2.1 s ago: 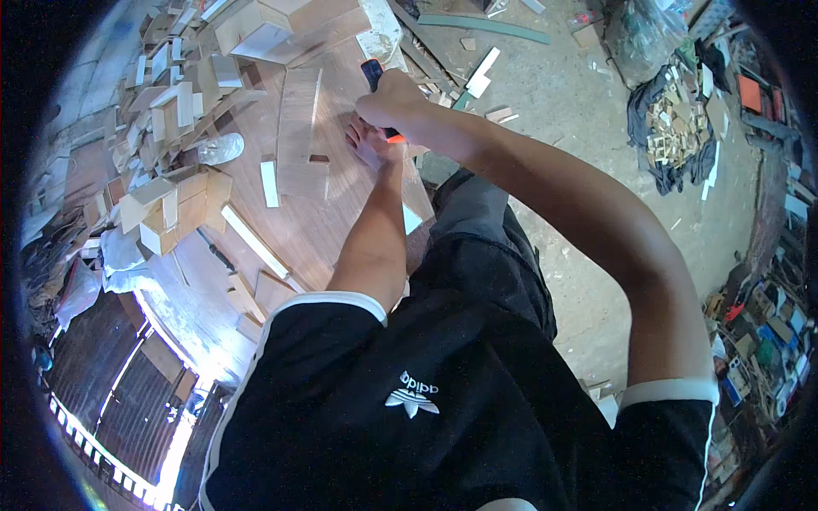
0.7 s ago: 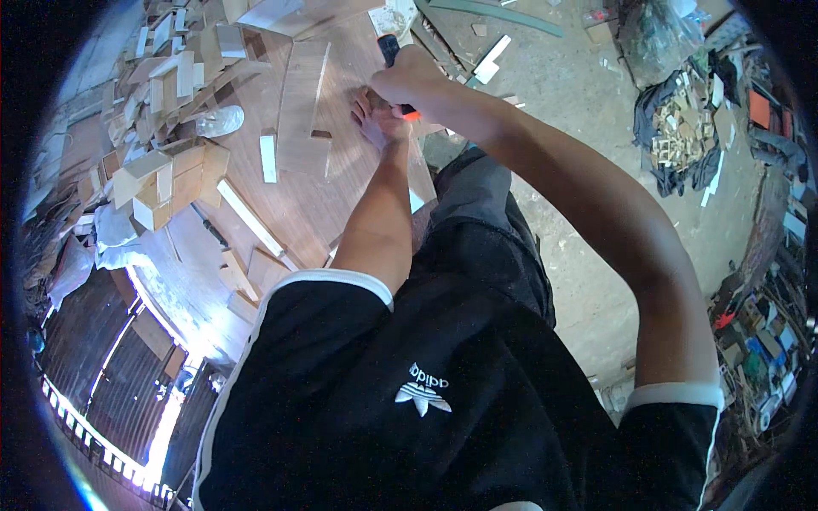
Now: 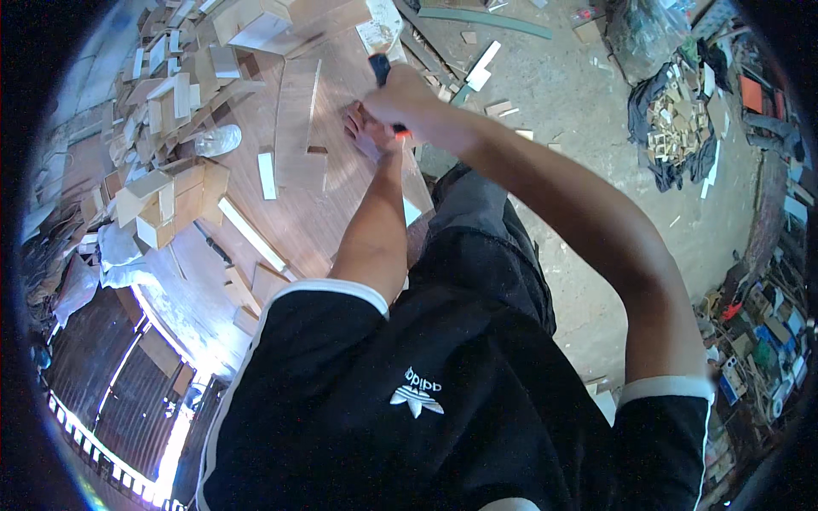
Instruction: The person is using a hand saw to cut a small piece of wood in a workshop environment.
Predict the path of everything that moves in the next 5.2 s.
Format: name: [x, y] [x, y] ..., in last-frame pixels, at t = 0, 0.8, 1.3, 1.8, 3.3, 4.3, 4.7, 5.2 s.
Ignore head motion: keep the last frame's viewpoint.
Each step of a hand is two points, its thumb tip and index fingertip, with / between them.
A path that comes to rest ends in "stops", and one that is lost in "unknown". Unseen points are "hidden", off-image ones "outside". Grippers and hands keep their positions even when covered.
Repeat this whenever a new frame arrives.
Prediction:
hand saw with orange and black handle: [390, 95] [395, 97] [399, 93] [387, 108] [406, 91] [371, 100] [396, 93] [402, 94]
left hand: [390, 110]/[371, 101] [384, 115]/[370, 109] [380, 116]/[368, 110] [384, 115]/[368, 111] [390, 110]/[381, 111] [388, 116]/[375, 112] [391, 110]/[379, 111] [390, 113]/[374, 117]
right hand: [373, 94]/[382, 99] [379, 98]/[380, 100] [378, 93]/[383, 93] [365, 112]/[364, 108] [389, 90]/[392, 91] [354, 110]/[365, 106] [382, 88]/[384, 93] [380, 95]/[383, 95]

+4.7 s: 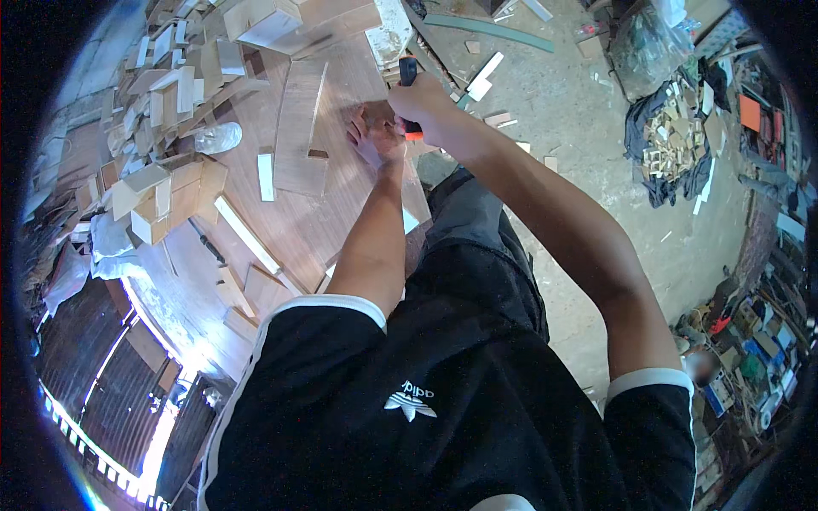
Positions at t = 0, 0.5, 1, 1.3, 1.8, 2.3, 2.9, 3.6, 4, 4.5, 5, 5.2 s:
hand saw with orange and black handle: [410, 100] [417, 101] [418, 102] [417, 102] [409, 98] [400, 101] [423, 98] [406, 99] [414, 98] [393, 100] stops
left hand: [401, 115]/[388, 115] [399, 118]/[383, 120] [404, 114]/[382, 118] [404, 113]/[382, 117] [406, 115]/[389, 103] [397, 120]/[377, 113] [395, 117]/[386, 115] [392, 112]/[381, 115] [390, 119]/[378, 111] [394, 115]/[372, 104] [388, 123]/[372, 111] [397, 124]/[380, 111]
right hand: [398, 93]/[400, 98] [395, 100]/[398, 100] [396, 97]/[399, 93] [396, 96]/[400, 94] [393, 94]/[395, 101] [377, 106]/[384, 110] [398, 96]/[402, 99] [390, 84]/[394, 84] [398, 90]/[401, 85] [370, 102]/[378, 105] [370, 108]/[371, 115] [369, 110]/[378, 117]

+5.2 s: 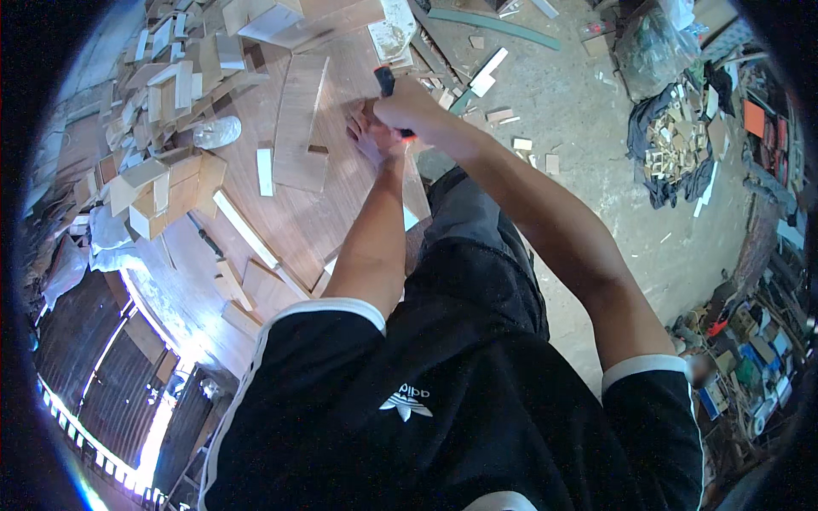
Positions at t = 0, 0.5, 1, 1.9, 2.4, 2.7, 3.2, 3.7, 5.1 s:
hand saw with orange and black handle: [396, 105] [402, 98] [420, 97] [418, 101] [426, 96] [428, 101] [426, 102] [423, 102] [479, 112]
notched wood strip with one white face: hidden [374, 101] [389, 101] [386, 106] [394, 99] [391, 104] [390, 104] [390, 106] [437, 129]
left hand: [400, 121]/[384, 108] [398, 112]/[385, 110] [402, 110]/[385, 116] [392, 116]/[385, 114] [392, 115]/[385, 109] [387, 118]/[379, 113] [398, 118]/[382, 118] [397, 116]/[377, 103] [379, 115]/[376, 112]
right hand: [372, 108]/[382, 114] [386, 96]/[387, 103] [402, 95]/[405, 98] [400, 93]/[405, 92] [406, 86]/[410, 86] [411, 94]/[414, 94] [405, 96]/[407, 96] [403, 96]/[404, 98] [469, 115]/[476, 113]

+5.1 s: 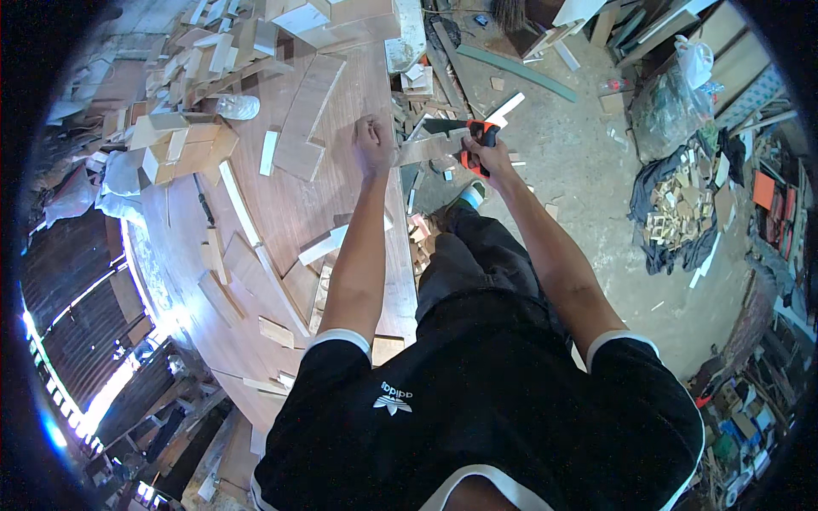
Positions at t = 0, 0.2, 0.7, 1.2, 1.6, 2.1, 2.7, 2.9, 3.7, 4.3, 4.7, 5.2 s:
hand saw with orange and black handle: [470, 138] [479, 140] [523, 195] [522, 240] [485, 270] [479, 286] [504, 281] [513, 275] [508, 278] [510, 276] [522, 273] [500, 282]
notched wood strip with one white face: [428, 148] [430, 155] [401, 172] [417, 270] [398, 333] [397, 334] [429, 328] [447, 325] [451, 334] [450, 333] [456, 331] [408, 317]
left hand: [377, 126]/[375, 124] [387, 163]/[387, 155] [386, 199]/[381, 185] [348, 301]/[361, 281] [369, 362]/[354, 346] [385, 366]/[381, 375] [419, 373]/[398, 339] [427, 358]/[422, 333] [450, 364]/[437, 339] [430, 353]/[431, 334] [450, 376]/[437, 325] [423, 369]/[382, 325]
right hand: [460, 139]/[468, 139] [462, 141]/[472, 141] [516, 193]/[514, 197] [525, 248]/[513, 239] [485, 289]/[499, 281] [480, 305]/[490, 300] [484, 287]/[495, 283] [483, 287]/[499, 278] [472, 293]/[495, 280] [475, 288]/[499, 279] [484, 281]/[509, 273] [493, 295]/[488, 294]

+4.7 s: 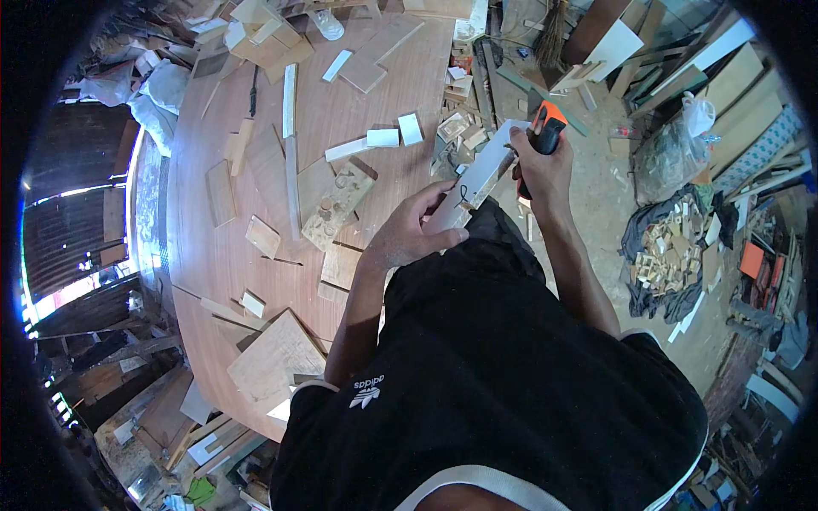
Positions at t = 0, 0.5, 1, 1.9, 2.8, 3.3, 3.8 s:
hand saw with orange and black handle: [543, 132] [527, 129] [508, 132] [497, 136] [524, 136] [545, 126] [518, 115]
notched wood strip with one white face: [478, 181] [445, 139] [419, 132] [338, 143] [444, 136] [471, 139] [456, 107]
left hand: [462, 228]/[457, 186] [437, 210]/[414, 151] [436, 194]/[401, 147] [401, 175]/[338, 168] [396, 162]/[423, 162] [427, 122]/[436, 144] [433, 78]/[429, 74]
right hand: [513, 129]/[531, 137] [520, 134]/[513, 149] [502, 143]/[512, 144] [487, 151]/[500, 152] [505, 143]/[509, 138] [526, 132]/[535, 135] [500, 109]/[510, 115]

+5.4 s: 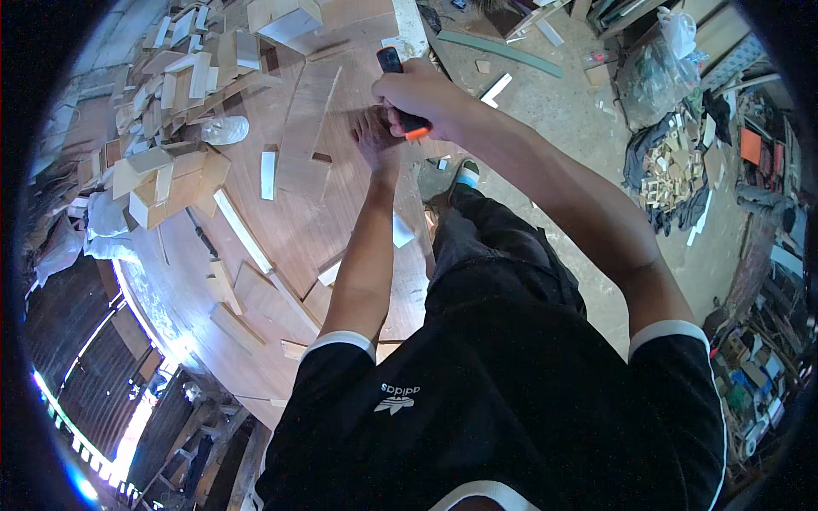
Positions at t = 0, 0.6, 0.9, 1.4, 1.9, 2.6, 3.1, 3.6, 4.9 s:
hand saw with orange and black handle: [403, 100] [389, 101] [401, 101] [384, 110] [376, 103] [378, 110] [391, 106] [382, 111] [398, 107]
notched wood strip with one white face: [385, 118] hidden hidden hidden hidden hidden hidden hidden [362, 110]
right hand: [368, 97]/[379, 99] [357, 93]/[365, 94] [364, 97]/[371, 96] [363, 103]/[368, 106] [349, 97]/[356, 106] [356, 101]/[364, 110] [369, 101]/[375, 105] [361, 112]/[370, 119] [378, 105]/[382, 108]

